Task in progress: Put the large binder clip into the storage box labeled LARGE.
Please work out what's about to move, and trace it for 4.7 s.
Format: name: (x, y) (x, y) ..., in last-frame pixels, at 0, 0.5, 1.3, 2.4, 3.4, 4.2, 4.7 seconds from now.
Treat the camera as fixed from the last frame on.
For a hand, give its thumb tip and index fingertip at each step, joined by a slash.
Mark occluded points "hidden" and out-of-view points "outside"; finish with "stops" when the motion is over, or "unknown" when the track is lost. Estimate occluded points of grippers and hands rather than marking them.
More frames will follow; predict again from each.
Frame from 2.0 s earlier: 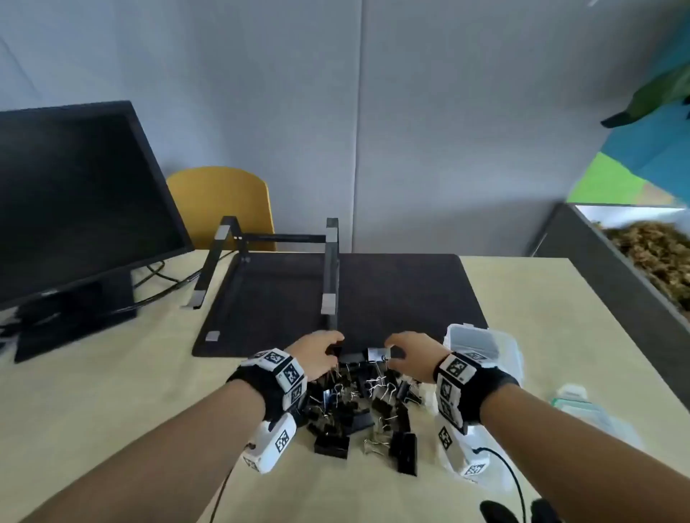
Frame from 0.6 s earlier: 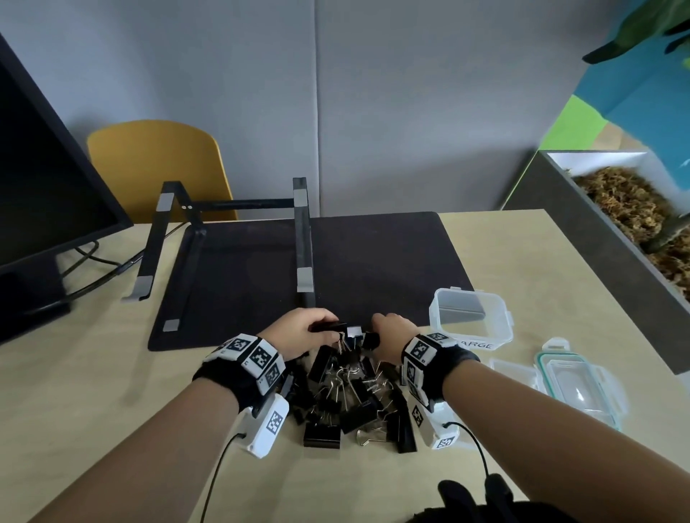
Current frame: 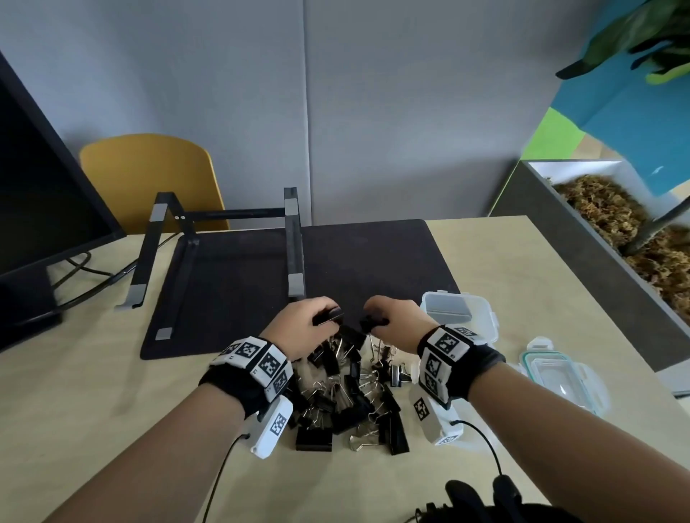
large black binder clip: (372, 321) (461, 281) (475, 329) stops
large black binder clip: (327, 316) (364, 304) (427, 300) (438, 329) hidden (434, 332) (434, 332)
large black binder clip: hidden hidden hidden hidden (352, 333) (349, 336) (351, 311)
left hand: (335, 323)/(344, 319) (370, 309)/(376, 298) (432, 303)/(430, 296) (431, 329)/(435, 318) (338, 337)/(347, 321) (339, 340)/(355, 328) (352, 317)/(351, 304)
right hand: (376, 326)/(365, 312) (464, 288)/(451, 271) (482, 315)/(485, 315) (480, 328)/(469, 319) (416, 351)/(405, 344) (372, 418)/(360, 393) (366, 412)/(350, 398)

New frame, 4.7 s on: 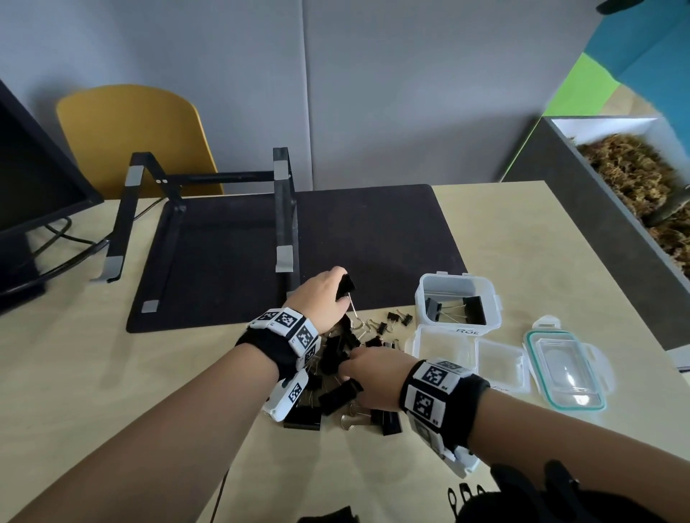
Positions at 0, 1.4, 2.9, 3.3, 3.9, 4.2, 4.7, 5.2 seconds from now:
large black binder clip: (345, 287) (410, 277) (434, 309) stops
large black binder clip: (340, 396) (484, 299) (470, 309) stops
left hand: (346, 293)/(346, 280) (410, 270)/(414, 252) (430, 294)/(424, 292) (430, 313)/(431, 291) (419, 309)/(418, 289) (375, 344)/(381, 332) (309, 380)/(322, 362) (336, 352)/(343, 325)
right hand: (357, 392)/(342, 377) (493, 295)/(472, 288) (480, 293)/(477, 294) (480, 302)/(476, 298) (483, 298)/(471, 289) (449, 340)/(440, 331) (395, 443)/(382, 393) (390, 415)/(391, 390)

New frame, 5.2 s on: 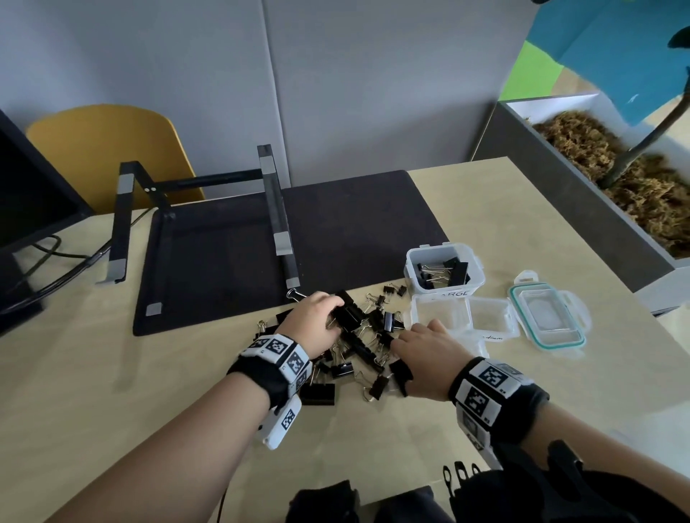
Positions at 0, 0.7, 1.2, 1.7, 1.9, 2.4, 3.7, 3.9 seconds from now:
large black binder clip: (346, 314) (357, 317) (361, 284) (382, 243) (399, 239) (423, 254) (425, 264) (427, 267)
large black binder clip: (401, 375) (404, 352) (426, 319) (469, 264) (473, 255) (461, 260) stops
left hand: (341, 325)/(344, 300) (355, 326)/(357, 309) (364, 289)/(372, 278) (391, 249)/(391, 229) (407, 246)/(408, 231) (430, 258)/(428, 251) (441, 279)/(418, 260) (442, 282)/(421, 261)
right hand: (399, 372)/(396, 351) (406, 361)/(397, 331) (425, 332)/(417, 299) (470, 277)/(464, 248) (475, 268)/(470, 242) (470, 269)/(456, 243) (472, 269)/(463, 249) (473, 268)/(463, 249)

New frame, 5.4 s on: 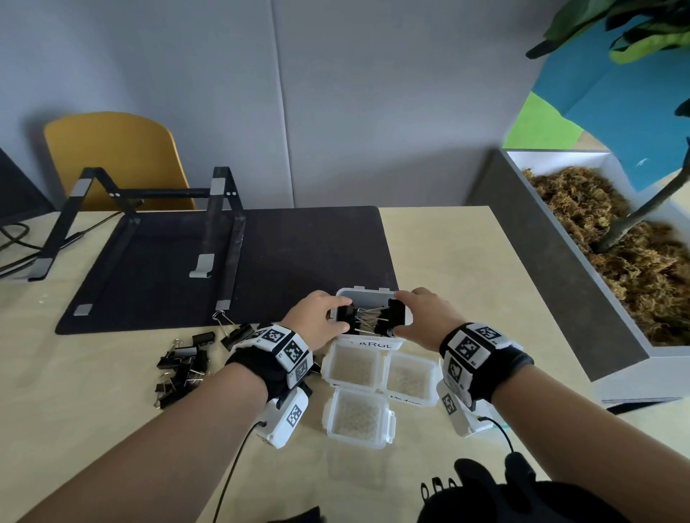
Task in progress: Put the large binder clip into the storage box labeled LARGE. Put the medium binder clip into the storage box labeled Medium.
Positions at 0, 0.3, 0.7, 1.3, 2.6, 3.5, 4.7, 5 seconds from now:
medium black binder clip: hidden hidden hidden (285, 380) (311, 330) (340, 360) stops
medium black binder clip: hidden hidden hidden (298, 367) (367, 363) (353, 365) (351, 365) hidden
medium black binder clip: hidden hidden hidden hidden hidden hidden (291, 355) (290, 340)
left hand: (345, 323)/(350, 299) (323, 327)/(326, 308) (253, 363)/(264, 345) (293, 383)/(296, 365) (321, 335)/(324, 328) (292, 357)/(300, 356) (290, 365)/(292, 351) (297, 351)/(301, 334)
right hand: (393, 327)/(394, 296) (390, 322)/(390, 294) (325, 356)/(328, 343) (305, 366)/(301, 357) (378, 360)/(384, 367) (355, 365)/(354, 359) (293, 388)/(290, 375) (340, 358)/(348, 350)

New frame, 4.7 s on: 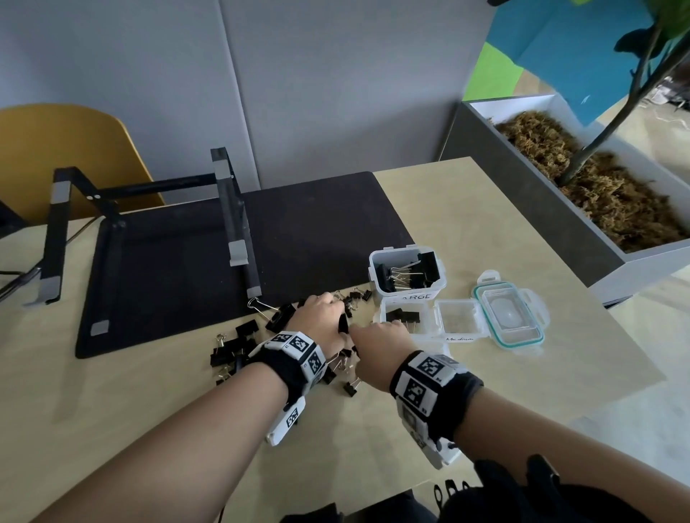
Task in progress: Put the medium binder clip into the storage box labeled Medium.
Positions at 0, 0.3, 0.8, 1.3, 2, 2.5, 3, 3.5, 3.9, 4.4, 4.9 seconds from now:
medium black binder clip: (343, 324) (344, 308) (372, 287) (399, 307) (396, 315) (394, 323) hidden hidden hidden hidden hidden
medium black binder clip: hidden (397, 310) (412, 320) (410, 325) (410, 325) (410, 325) hidden hidden hidden hidden hidden
medium black binder clip: hidden hidden hidden hidden hidden hidden (308, 305) (308, 307) (311, 304) (342, 298) (375, 293)
medium black binder clip: hidden hidden hidden hidden hidden hidden (326, 315) (322, 315) (331, 315) (416, 311) (413, 321)
left hand: (344, 333)/(339, 321) (352, 317)/(349, 301) (365, 293)/(363, 292) (404, 306)/(402, 302) (395, 309)/(399, 299) (362, 313)/(364, 301) (296, 325)/(294, 308) (303, 310)/(308, 294) (315, 314)/(310, 301) (340, 290)/(350, 295) (380, 292)/(383, 288)
right hand: (362, 350)/(353, 340) (399, 313)/(403, 305) (426, 314)/(413, 300) (427, 315)/(414, 301) (428, 317)/(417, 301) (416, 311)/(408, 301) (354, 316)/(345, 311) (328, 312)/(333, 313) (335, 316)/(336, 309) (420, 311)/(410, 309) (425, 316)/(408, 312)

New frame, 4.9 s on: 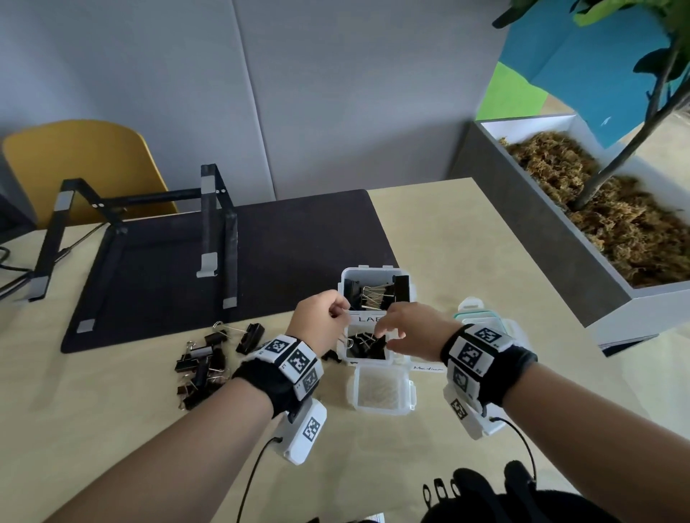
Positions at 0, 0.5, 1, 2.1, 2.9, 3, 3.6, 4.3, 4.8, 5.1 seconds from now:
medium black binder clip: (337, 313) (355, 341) (351, 344) (351, 344) hidden hidden hidden hidden hidden hidden
medium black binder clip: hidden hidden hidden (270, 353) (312, 336) (330, 333) (414, 339) (408, 345) (404, 350) (404, 350)
medium black binder clip: hidden hidden hidden (275, 386) (372, 323) (397, 320) (440, 355) (432, 355) stops
left hand: (343, 312)/(347, 308) (355, 329)/(350, 316) (342, 330)/(349, 320) (262, 355)/(269, 341) (317, 343)/(314, 327) (336, 339)/(334, 321) (420, 344)/(422, 324) (357, 343)/(362, 333) (252, 383)/(265, 365) (251, 407)/(254, 382)
right hand: (386, 341)/(372, 335) (385, 338)/(372, 334) (380, 332)/(365, 328) (288, 390)/(277, 372) (361, 335)/(369, 316) (387, 333)/(394, 313) (445, 352)/(439, 334) (405, 333)/(400, 319) (317, 374)/(313, 361) (289, 396)/(284, 374)

